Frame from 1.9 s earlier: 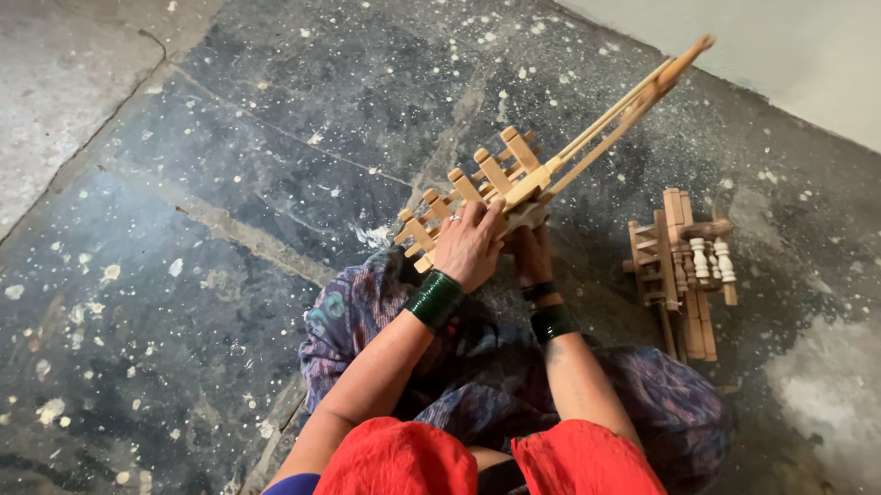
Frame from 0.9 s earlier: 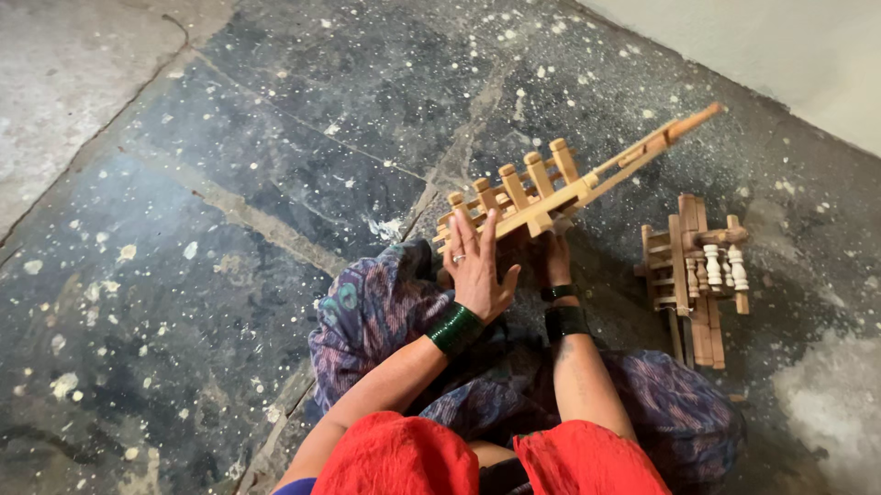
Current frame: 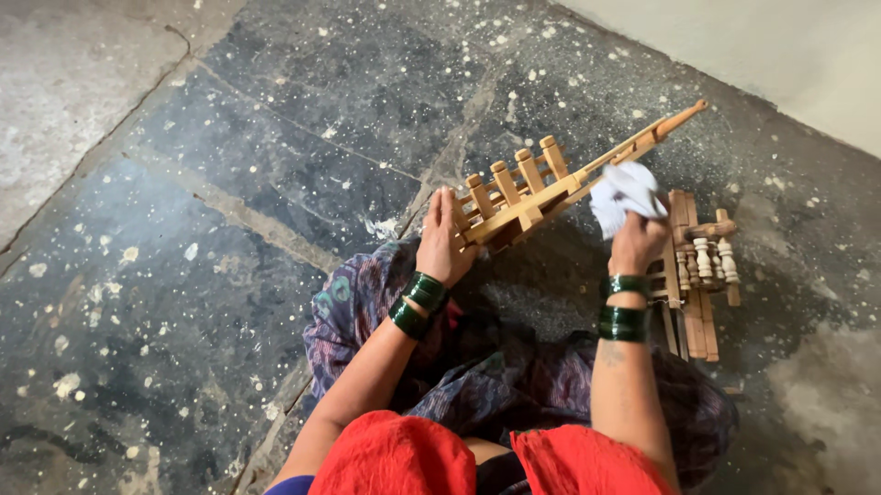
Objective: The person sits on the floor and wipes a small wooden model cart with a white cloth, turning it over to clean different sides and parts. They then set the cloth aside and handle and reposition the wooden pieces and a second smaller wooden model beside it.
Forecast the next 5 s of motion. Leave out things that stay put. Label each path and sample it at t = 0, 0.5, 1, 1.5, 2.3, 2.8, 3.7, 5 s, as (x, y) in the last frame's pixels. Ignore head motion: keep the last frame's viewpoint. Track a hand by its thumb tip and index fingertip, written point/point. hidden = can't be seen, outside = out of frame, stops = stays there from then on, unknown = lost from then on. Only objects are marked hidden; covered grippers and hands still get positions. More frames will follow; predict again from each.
white cloth: (624, 195) (539, 160) (482, 194) (475, 201) (578, 168) (508, 197) (560, 186) (530, 215)
left hand: (478, 248)/(439, 185) (476, 251)/(442, 185) (479, 242)/(446, 183) (471, 237)/(439, 180) (492, 251)/(458, 187) (485, 247)/(452, 187) (489, 246)/(460, 189) (486, 246)/(466, 192)
right hand: (635, 198)/(639, 185) (537, 182)/(530, 174) (490, 214)/(480, 207) (478, 229)/(463, 208) (593, 164)/(583, 167) (507, 202)/(507, 210) (589, 195)/(573, 199) (549, 220)/(527, 214)

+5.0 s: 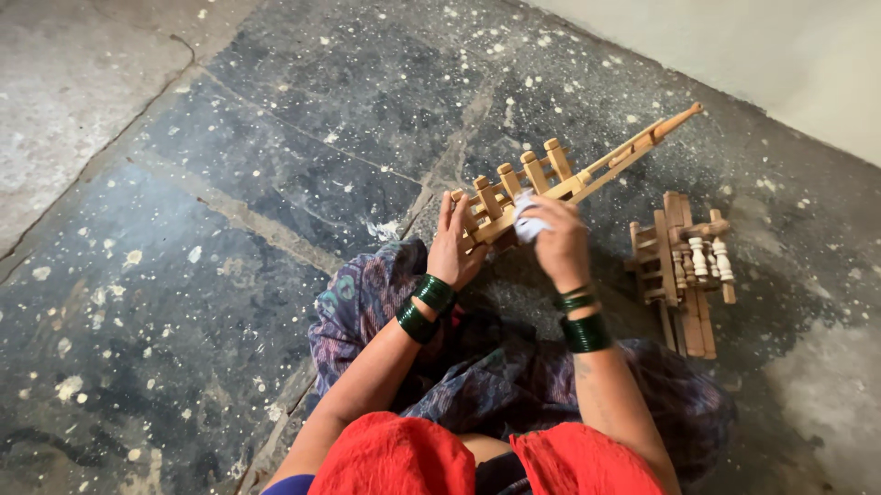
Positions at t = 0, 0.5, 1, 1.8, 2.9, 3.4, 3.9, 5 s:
light wooden model cart: (542, 195) (544, 197) (544, 190) (554, 195) (559, 205) (541, 199) (537, 209) (538, 211)
white cloth: (529, 217) (569, 187) (516, 207) (505, 242) (534, 273) (528, 291) hidden (572, 276)
left hand: (485, 248)/(465, 195) (486, 249)/(465, 195) (482, 248)/(465, 194) (489, 247)/(484, 199) (502, 247)/(506, 228) (524, 263)/(531, 250) (526, 285)/(534, 269) (557, 353)/(551, 338)
right hand: (547, 222)/(526, 216) (581, 196)/(569, 182) (543, 215)/(525, 200) (512, 249)/(500, 236) (549, 281)/(535, 275) (535, 273)/(537, 261) (544, 281)/(543, 271) (582, 264)/(581, 257)

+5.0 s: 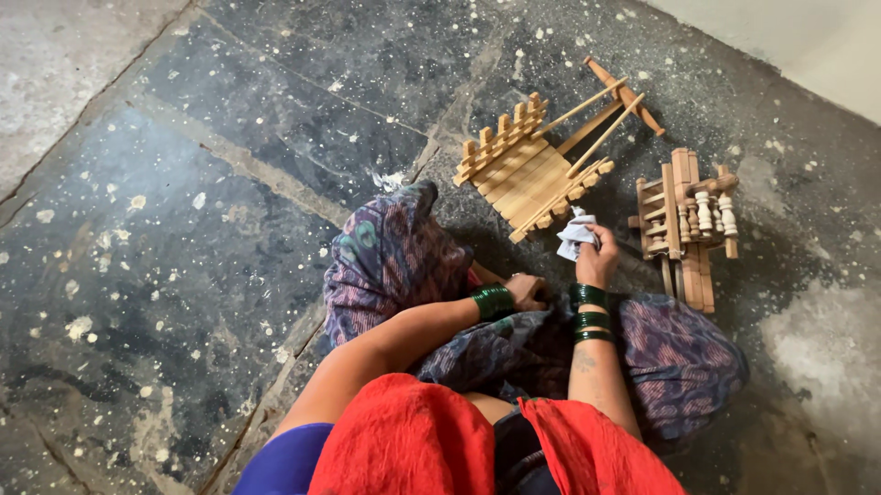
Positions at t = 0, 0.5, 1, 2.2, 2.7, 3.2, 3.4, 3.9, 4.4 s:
light wooden model cart: (544, 169) (545, 166) (546, 171) (551, 141) (570, 152) stops
white cloth: (575, 235) (566, 209) (561, 227) (526, 231) (648, 164) (527, 202) (509, 228) (554, 186) (577, 158)
left hand: (557, 312)/(552, 297) (524, 245)/(523, 242) (494, 192)/(460, 165) (495, 183)/(478, 147) (510, 214)/(503, 170) (509, 217)/(503, 172) (512, 225)/(503, 171) (508, 219)/(505, 173) (508, 218)/(505, 173)
right hand: (585, 223)/(586, 216) (574, 188)/(588, 182) (560, 205)/(558, 200) (523, 214)/(529, 205) (653, 173)/(651, 153) (538, 207)/(517, 194) (520, 225)/(502, 215) (550, 186)/(549, 187) (574, 180)/(571, 155)

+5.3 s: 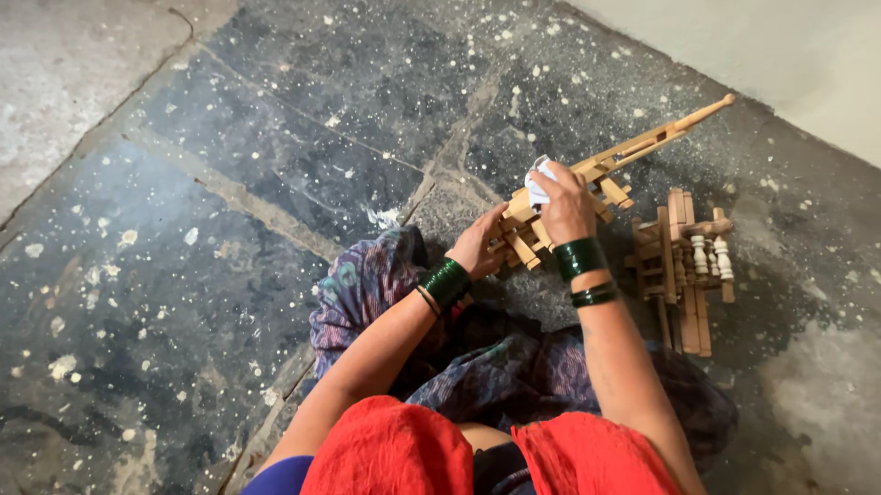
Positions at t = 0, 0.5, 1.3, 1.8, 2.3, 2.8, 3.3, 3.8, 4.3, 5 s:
white cloth: (540, 184) (542, 184) (578, 175) (622, 161) (607, 167) (610, 184) (620, 192) (606, 212) (577, 191) (548, 199)
right hand: (544, 193)/(532, 173) (545, 186)/(534, 174) (576, 171)/(573, 158) (636, 156)/(628, 133) (608, 162)/(601, 150) (622, 191)/(604, 167) (636, 195)/(624, 179) (630, 211)/(613, 200) (575, 217)/(575, 196) (571, 207)/(563, 196)

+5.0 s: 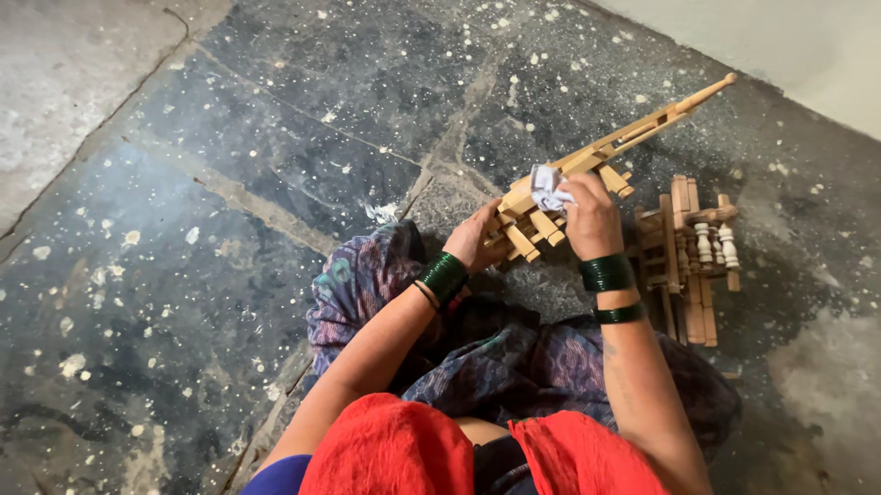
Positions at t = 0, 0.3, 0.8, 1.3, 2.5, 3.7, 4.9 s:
white cloth: (548, 190) (566, 224) (530, 220) (551, 212) (565, 272) (544, 269) (617, 202)
right hand: (572, 197)/(563, 186) (591, 228)/(577, 225) (548, 216)/(535, 215) (583, 215)/(569, 212) (589, 280)/(576, 270) (548, 279)/(550, 263) (628, 220)/(634, 203)

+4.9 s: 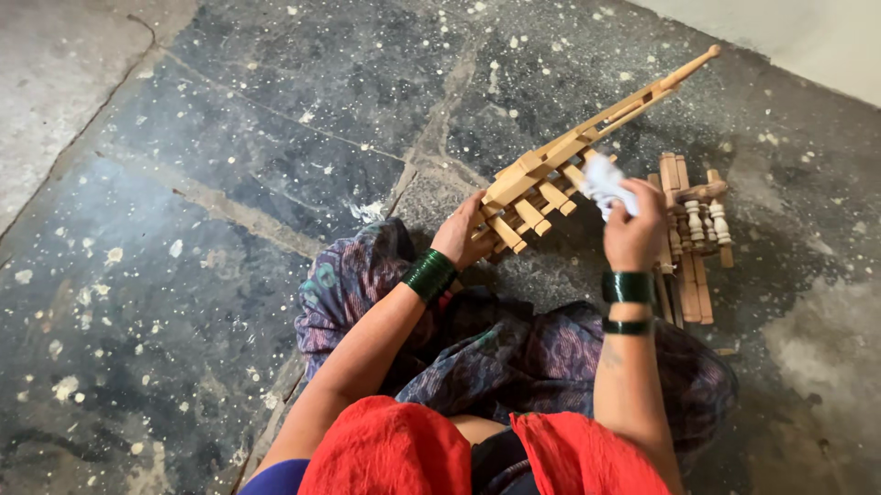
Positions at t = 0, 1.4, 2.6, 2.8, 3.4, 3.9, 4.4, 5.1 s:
white cloth: (606, 184) (508, 230) (523, 223) (570, 176) (647, 180) (624, 161) (595, 182) (521, 232)
left hand: (495, 238)/(483, 189) (494, 249)/(484, 192) (506, 248)/(489, 194) (503, 240)/(487, 192) (502, 238)/(491, 193) (492, 239)/(482, 192) (505, 233)/(462, 192) (500, 235)/(488, 175)
right hand: (618, 202)/(623, 184) (516, 247)/(496, 237) (538, 218)/(524, 208) (583, 182)/(573, 165) (659, 170)/(667, 161) (614, 159)/(621, 142) (578, 180)/(602, 178) (508, 227)/(528, 219)

